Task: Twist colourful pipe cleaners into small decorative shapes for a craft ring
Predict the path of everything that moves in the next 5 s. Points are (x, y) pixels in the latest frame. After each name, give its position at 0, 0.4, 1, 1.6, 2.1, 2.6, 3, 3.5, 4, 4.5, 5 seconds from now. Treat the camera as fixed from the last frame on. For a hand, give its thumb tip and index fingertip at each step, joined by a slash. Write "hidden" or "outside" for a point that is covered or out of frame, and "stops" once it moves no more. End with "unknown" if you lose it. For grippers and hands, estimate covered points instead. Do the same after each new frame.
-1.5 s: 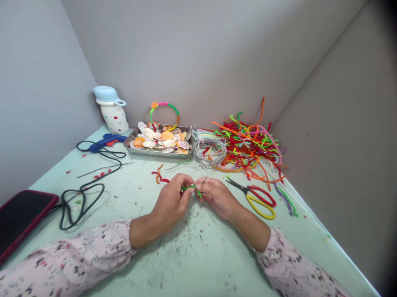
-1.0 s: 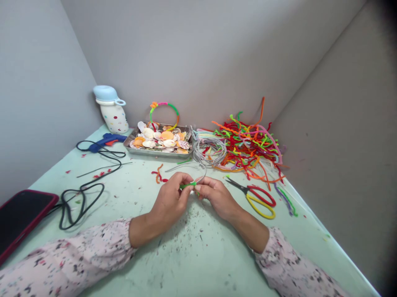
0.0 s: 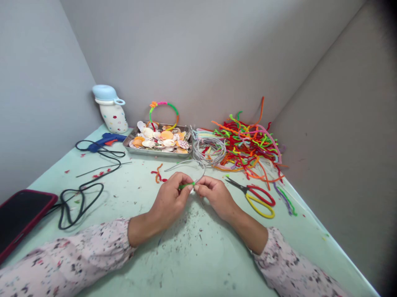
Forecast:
right hand: (195, 187)/(197, 190) (194, 188)/(194, 190) (198, 184)/(197, 186) (197, 183)/(192, 188) (197, 182)/(192, 188) (198, 182)/(196, 190) (198, 180)/(198, 191) stops

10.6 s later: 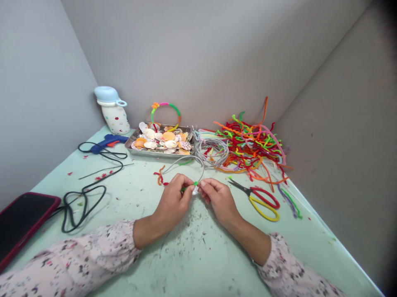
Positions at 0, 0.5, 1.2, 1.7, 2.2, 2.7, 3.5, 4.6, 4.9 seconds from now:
wire hoop wrapped with green and red pipe cleaners: (188, 176) (188, 175) (189, 177) (190, 178) (191, 180) (191, 181) (193, 183) (192, 180) (197, 181)
left hand: (193, 185)/(194, 188) (194, 187)/(194, 190) (196, 189)/(196, 192) (197, 190)/(197, 193) (199, 192)/(200, 195) (198, 191)/(199, 194) (200, 193)/(202, 197) (198, 191)/(200, 190) (196, 190)/(199, 187)
right hand: (202, 181)/(200, 190) (200, 182)/(199, 189) (201, 185)/(200, 189) (202, 183)/(200, 186) (202, 183)/(202, 187) (203, 181)/(203, 187) (204, 185)/(203, 189) (205, 180)/(204, 185) (211, 176)/(210, 178)

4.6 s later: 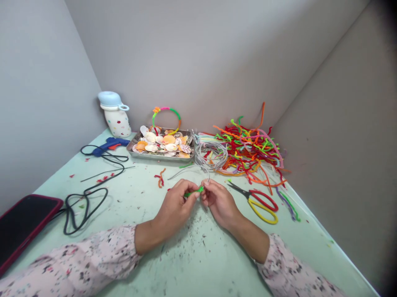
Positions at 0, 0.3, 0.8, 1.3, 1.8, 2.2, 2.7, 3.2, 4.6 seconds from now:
right hand: (205, 183)/(204, 188) (211, 179)/(210, 181) (211, 179)/(211, 183) (211, 179)/(210, 183) (210, 178)/(208, 183) (204, 181)/(206, 188) (203, 183)/(202, 189) (202, 182)/(201, 191) (253, 152)/(251, 151)

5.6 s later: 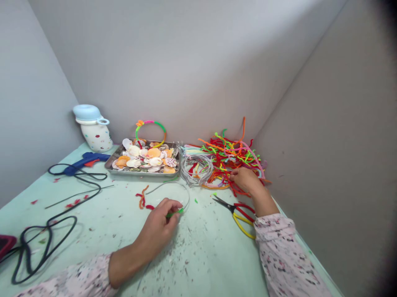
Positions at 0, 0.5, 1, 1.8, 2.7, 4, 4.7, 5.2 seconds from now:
tangled bunch of colourful pipe cleaners: (233, 157) (233, 157) (233, 157) (233, 157) (233, 157) (230, 157) (229, 155) (233, 146)
left hand: (178, 213)/(182, 209) (178, 212)/(182, 210) (177, 213)/(182, 210) (178, 212)/(182, 211) (179, 212)/(182, 210) (174, 212)/(175, 201) (173, 214)/(176, 201) (176, 216)/(182, 203)
right hand: (232, 177)/(231, 179) (231, 177)/(229, 178) (240, 172)/(236, 173) (243, 173)/(239, 173) (240, 182)/(243, 185) (249, 159)/(248, 164) (238, 160)/(237, 154) (239, 151)/(240, 148)

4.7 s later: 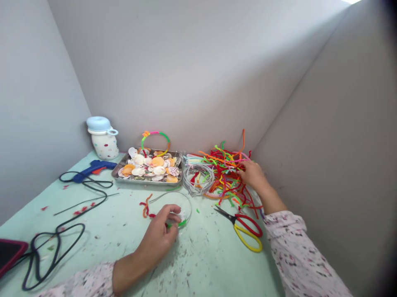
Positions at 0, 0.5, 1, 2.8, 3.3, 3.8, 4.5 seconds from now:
wire hoop wrapped with green and red pipe cleaners: (175, 211) (174, 209) (186, 209) stops
tangled bunch of colourful pipe cleaners: (230, 165) (233, 156) (237, 147) (254, 136) (253, 142) stops
pale lilac pipe cleaner: hidden hidden hidden hidden (213, 170) (210, 168) (202, 163)
left hand: (176, 225)/(179, 211) (179, 226)/(185, 214) (201, 206)/(202, 190) (217, 186)/(213, 182) (209, 169)/(209, 169) (205, 165)/(206, 164) (195, 160)/(196, 158)
right hand: (239, 171)/(237, 165) (239, 163)/(240, 159) (243, 154)/(244, 150) (252, 148)/(254, 147) (252, 154)/(255, 152) unknown

